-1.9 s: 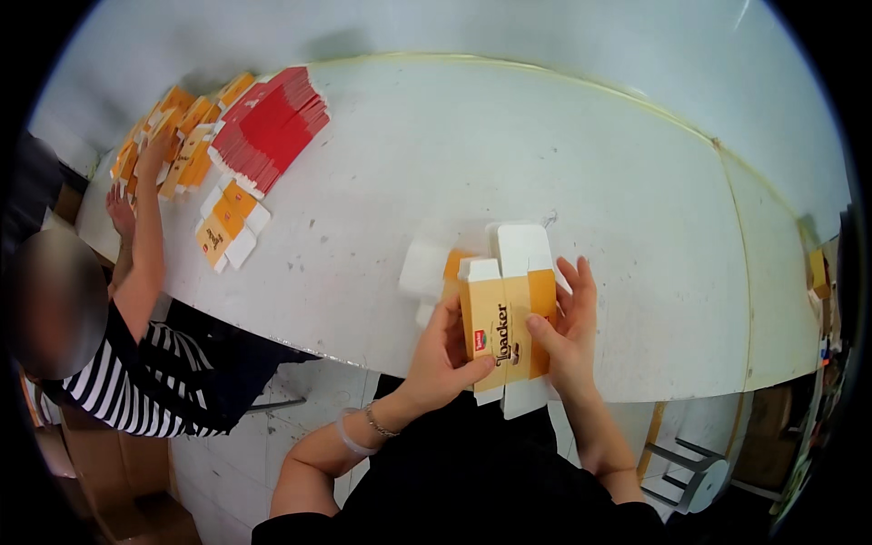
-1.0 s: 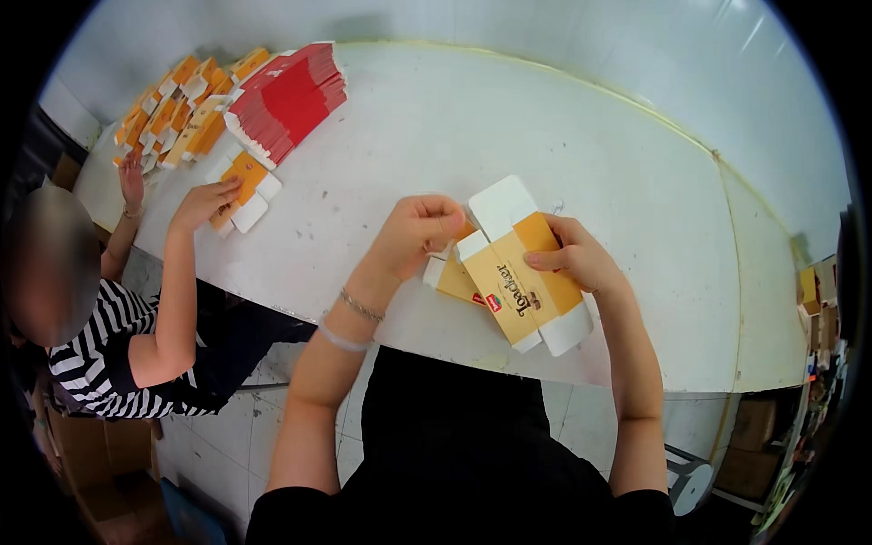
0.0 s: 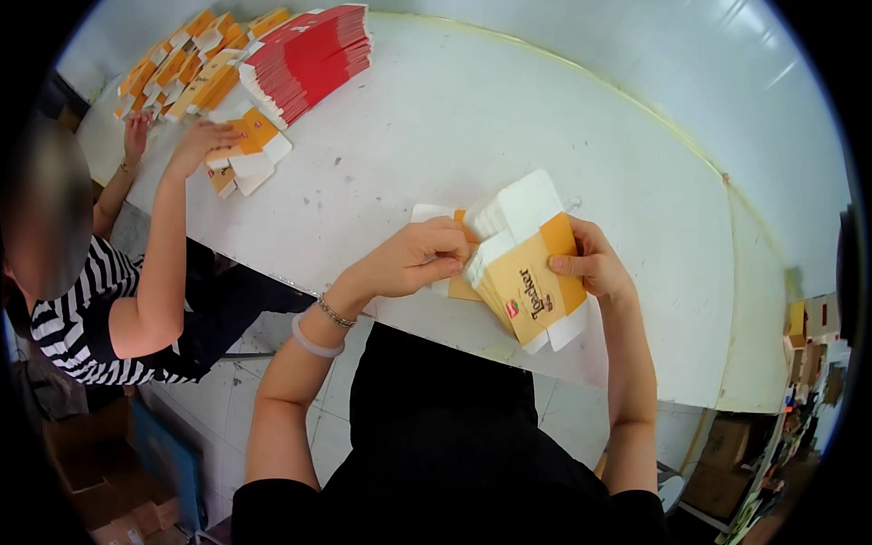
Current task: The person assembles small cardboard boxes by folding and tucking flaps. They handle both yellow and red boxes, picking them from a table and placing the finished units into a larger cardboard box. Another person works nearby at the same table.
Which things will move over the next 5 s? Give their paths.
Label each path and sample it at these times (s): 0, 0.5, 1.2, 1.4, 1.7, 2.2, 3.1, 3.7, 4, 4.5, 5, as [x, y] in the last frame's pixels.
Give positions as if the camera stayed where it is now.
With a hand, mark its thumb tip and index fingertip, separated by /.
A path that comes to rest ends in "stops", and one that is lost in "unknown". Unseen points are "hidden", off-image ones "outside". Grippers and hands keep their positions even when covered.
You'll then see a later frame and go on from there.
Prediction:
stack of flat yellow cartons: [529, 275] [577, 173] [558, 172] stops
stack of flat yellow cartons: [456, 259] [456, 259] [479, 329] [491, 351] [553, 288] [520, 284] [459, 274] stops
yellow Loacker box: hidden hidden hidden hidden hidden hidden [528, 272] [513, 340] [517, 337] [492, 357] [468, 349]
left hand: [456, 271]/[449, 270] [442, 318]/[440, 314] [407, 263]/[416, 263] [419, 280]/[424, 276] [363, 285]/[365, 284] [341, 350]/[336, 343] [529, 320]/[482, 235] [518, 385]/[538, 309] [520, 349]/[482, 234] [503, 374]/[499, 311] [489, 358]/[498, 301]
right hand: [552, 260]/[538, 229] [589, 148]/[583, 142] [480, 310]/[478, 264] [497, 336]/[482, 275] [574, 251]/[564, 229] [529, 240]/[553, 204] [536, 206]/[556, 225] [579, 314]/[563, 302] [550, 336]/[587, 254] [604, 343]/[613, 283] [529, 321]/[514, 299]

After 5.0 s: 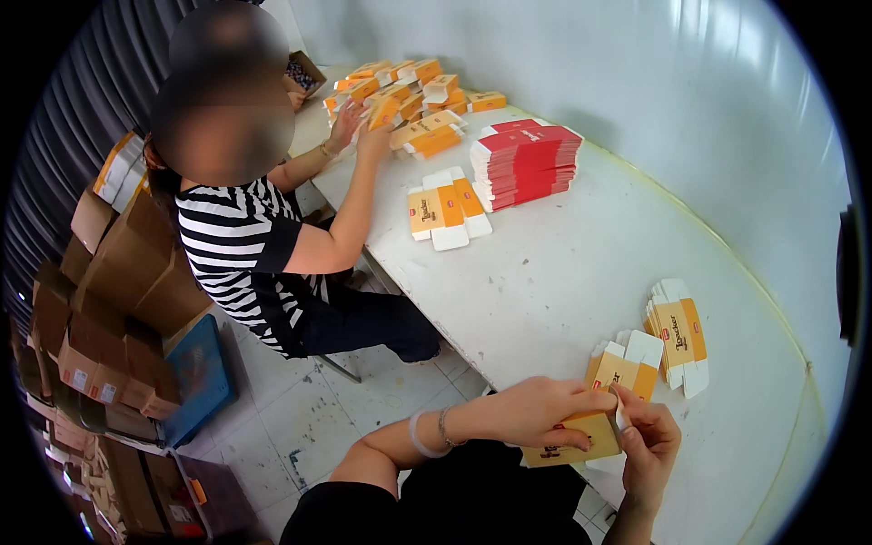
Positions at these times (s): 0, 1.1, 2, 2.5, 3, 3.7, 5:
yellow Loacker box: [575, 433] [607, 294] hidden hidden hidden hidden hidden
yellow Loacker box: hidden [624, 396] [618, 400] [627, 436] [628, 444] [618, 445] [593, 415]
left hand: [585, 446]/[610, 408] [595, 318]/[627, 284] [597, 427]/[601, 358] [618, 476]/[652, 436] [634, 462]/[650, 437] [622, 446]/[638, 375] [593, 403]/[606, 340]
right hand: [626, 427]/[623, 408] [667, 396]/[666, 377] [622, 351]/[639, 354] [668, 403]/[675, 414] [665, 398]/[662, 414] [640, 443]/[661, 421] [594, 412]/[603, 364]

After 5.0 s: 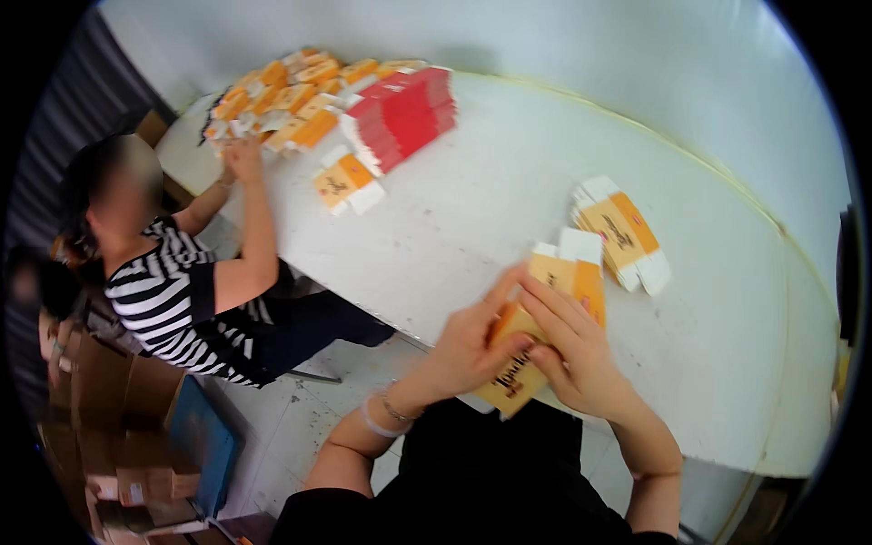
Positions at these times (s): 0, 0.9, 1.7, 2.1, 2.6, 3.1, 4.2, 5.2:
yellow Loacker box: hidden [562, 310] [590, 330] [597, 328] [586, 345] [554, 346] [302, 42] hidden
left hand: [530, 339]/[520, 268] [551, 328]/[525, 308] [596, 389]/[634, 319] [600, 377]/[632, 311] [595, 318]/[587, 255] [550, 356]/[557, 296] [379, 57]/[377, 20] [560, 359]/[591, 299]
right hand: [529, 350]/[523, 294] [552, 274]/[573, 261] [607, 238]/[636, 270] [671, 277]/[648, 278] [628, 339]/[645, 290] [616, 302]/[575, 289] [562, 302]/[577, 280] [630, 272]/[632, 296]

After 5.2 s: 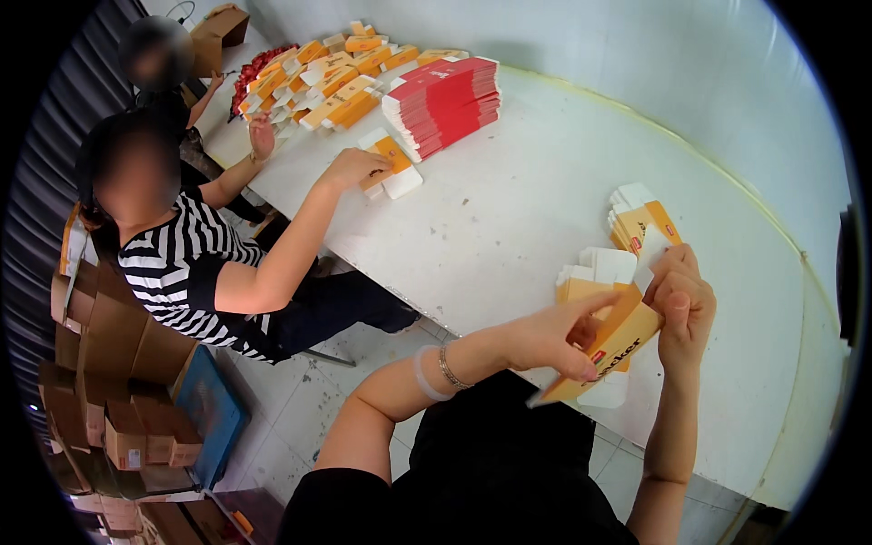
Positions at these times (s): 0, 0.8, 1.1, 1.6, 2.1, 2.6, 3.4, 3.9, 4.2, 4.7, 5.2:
yellow Loacker box: [609, 343] [583, 375] [583, 351] [573, 371] [579, 360] [564, 372] hidden hidden hidden hidden hidden
yellow Loacker box: hidden hidden hidden hidden hidden hidden [588, 333] [608, 360] [615, 346] [603, 392] [582, 374]
left hand: [591, 372]/[624, 312] [565, 400]/[601, 333] [578, 381]/[583, 274] [574, 357]/[571, 273] [577, 364]/[572, 273] [569, 354]/[571, 278] [546, 308]/[561, 287] [610, 394]/[630, 341] [615, 351]/[614, 290] [583, 414]/[608, 351] [578, 394]/[596, 316]
right hand: [674, 292]/[667, 315] [727, 326]/[711, 265] [636, 328]/[610, 297] [596, 354]/[599, 310] [614, 343]/[605, 305] [578, 376]/[592, 314] [575, 283]/[601, 282] [603, 292]/[631, 312] [656, 318]/[670, 294] [709, 361]/[708, 312] [621, 361]/[617, 331]

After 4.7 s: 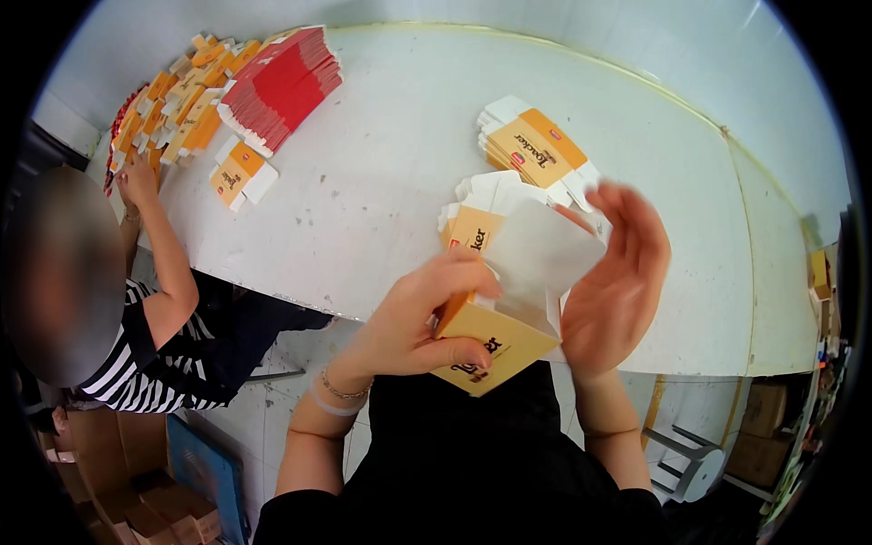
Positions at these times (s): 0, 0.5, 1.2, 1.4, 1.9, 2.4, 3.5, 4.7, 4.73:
yellow Loacker box: [496, 334] [469, 319] [466, 331] [307, 108] hidden hidden hidden hidden hidden
yellow Loacker box: hidden hidden hidden [501, 266] [484, 267] [479, 258] [479, 338] [397, 235] [314, 107]
left hand: [491, 360]/[493, 283] [476, 341]/[463, 249] [474, 320]/[456, 236] [348, 138]/[328, 77] [408, 215]/[409, 190] [451, 250]/[431, 210] [476, 369]/[481, 290] [420, 248]/[416, 195] [347, 163]/[339, 98]
right hand: [621, 263]/[602, 202] [510, 291]/[493, 258] [501, 322]/[469, 275] [525, 289]/[524, 238] [468, 219]/[501, 216] [465, 205]/[500, 208] [635, 234]/[593, 194] [536, 261]/[532, 221] [532, 257]/[531, 224]

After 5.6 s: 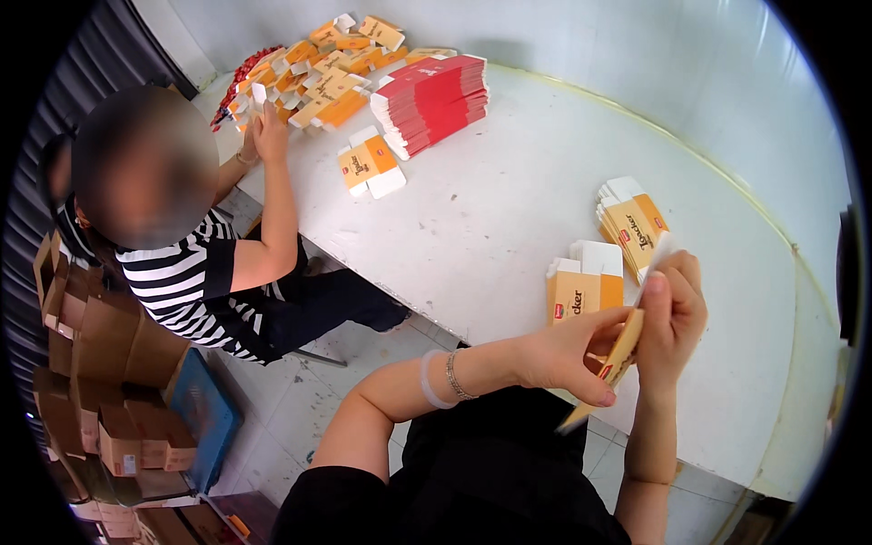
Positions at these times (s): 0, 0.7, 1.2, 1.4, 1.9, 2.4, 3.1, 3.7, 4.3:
yellow Loacker box: [613, 361] [573, 377] [565, 355] [557, 353] [560, 349] [556, 354] hidden hidden hidden
yellow Loacker box: hidden hidden [611, 286] [611, 286] [611, 286] [611, 286] [583, 316] [606, 352] [581, 376]
left hand: [605, 399]/[639, 334] [572, 374]/[585, 316] [562, 377]/[571, 288] [564, 366]/[564, 277] [563, 357]/[561, 275] [557, 358]/[574, 316] [546, 273]/[546, 229] [608, 365]/[599, 275] [562, 400]/[598, 332]
right hand: [640, 279]/[650, 305] [614, 370]/[636, 333] [611, 340]/[605, 307] [604, 341]/[600, 310] [612, 328]/[604, 303] [609, 343]/[604, 320] [577, 263]/[598, 270] [643, 343]/[657, 313] [695, 314]/[645, 294]

